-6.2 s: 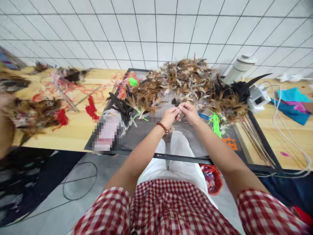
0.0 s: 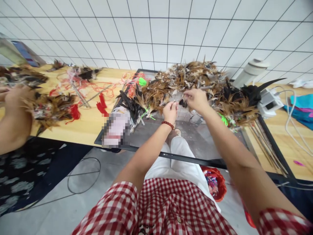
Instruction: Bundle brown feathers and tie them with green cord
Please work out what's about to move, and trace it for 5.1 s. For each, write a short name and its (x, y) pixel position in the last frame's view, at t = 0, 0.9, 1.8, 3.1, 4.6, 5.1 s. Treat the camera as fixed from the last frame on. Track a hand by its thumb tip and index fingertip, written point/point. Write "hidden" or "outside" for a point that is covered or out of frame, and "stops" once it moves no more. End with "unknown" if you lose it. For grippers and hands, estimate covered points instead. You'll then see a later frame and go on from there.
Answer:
small bunch of brown feathers: (175, 108) (177, 110) (178, 108) (179, 111) (179, 111) (181, 116)
left hand: (175, 103)/(179, 104) (176, 103)/(178, 104) (178, 102)/(180, 105) (179, 102)/(180, 104) (181, 103)/(181, 105) (188, 105)/(184, 110)

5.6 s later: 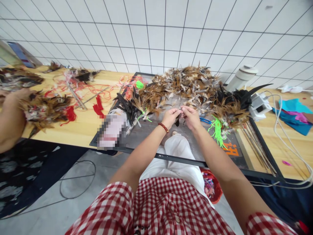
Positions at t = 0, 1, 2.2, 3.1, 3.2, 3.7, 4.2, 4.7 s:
small bunch of brown feathers: (178, 119) (176, 118) (168, 114) (168, 114) (168, 113) (172, 113) (173, 114) (176, 113)
left hand: (185, 110)/(181, 114) (181, 109)/(180, 114) (169, 100)/(169, 106) (165, 102)/(167, 106) (165, 102)/(168, 106) (171, 104)/(172, 107) (171, 106)/(173, 109) (176, 106)/(176, 112)
right hand: (182, 108)/(181, 108) (181, 109)/(180, 107) (182, 101)/(183, 103) (175, 112)/(178, 111) (175, 111)/(177, 111) (177, 108)/(175, 110) (173, 111)/(172, 112) (176, 106)/(177, 108)

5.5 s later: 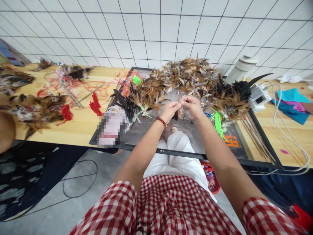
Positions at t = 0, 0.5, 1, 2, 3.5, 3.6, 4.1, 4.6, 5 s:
small bunch of brown feathers: (178, 112) (170, 109) (172, 108) (171, 108) (174, 111) (173, 109) (169, 108) stops
left hand: (184, 102)/(180, 107) (169, 99)/(170, 101) (170, 100)/(172, 101) (169, 100)/(171, 102) (175, 100)/(175, 103) (172, 98)/(172, 102) (168, 97)/(170, 101) stops
right hand: (179, 102)/(180, 103) (179, 101)/(180, 103) (183, 99)/(181, 99) (184, 93)/(182, 94) (181, 98)/(180, 100) (181, 104)/(179, 105) (178, 107)/(178, 106) stops

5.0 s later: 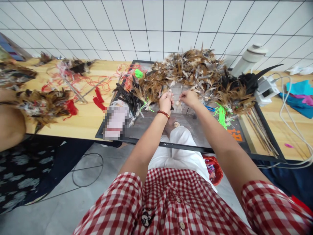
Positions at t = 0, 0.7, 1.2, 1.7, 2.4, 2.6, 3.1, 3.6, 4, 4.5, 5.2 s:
small bunch of brown feathers: (172, 102) (177, 103) (179, 104) (177, 104) (178, 104) (180, 104) (182, 105) (178, 104) (184, 103) (185, 104) (174, 104)
single brown feather: hidden hidden hidden (191, 98) (181, 101) hidden hidden hidden hidden hidden hidden
left hand: (171, 93)/(172, 96) (180, 95)/(180, 99) (184, 95)/(181, 101) (179, 94)/(179, 99) (179, 94)/(179, 98) (183, 94)/(182, 98) (185, 96)/(183, 102) (179, 100)/(180, 100) (183, 97)/(184, 96) (190, 96)/(190, 99) (176, 89)/(176, 98)
right hand: (179, 100)/(179, 99) (180, 93)/(179, 94) (181, 95)/(180, 96) (192, 92)/(191, 92) (179, 97)/(183, 102) (179, 96)/(183, 102) (185, 95)/(183, 94) (210, 82)/(207, 88) (187, 96)/(186, 99) (185, 96)/(183, 100) (188, 107)/(186, 106)

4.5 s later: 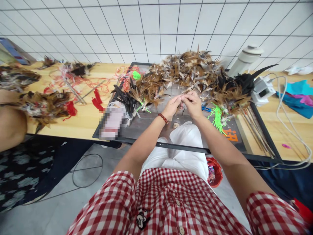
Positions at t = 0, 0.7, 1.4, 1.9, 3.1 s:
small bunch of brown feathers: (180, 105) (169, 105) (169, 104) (172, 105) (175, 106)
left hand: (184, 97)/(185, 99) (172, 90)/(171, 99) (169, 95)/(171, 99) (173, 92)/(173, 98) (180, 95)/(179, 102)
right hand: (180, 97)/(179, 101) (184, 108)/(182, 107) (184, 100)/(185, 100) (177, 101)/(178, 103) (179, 94)/(181, 95)

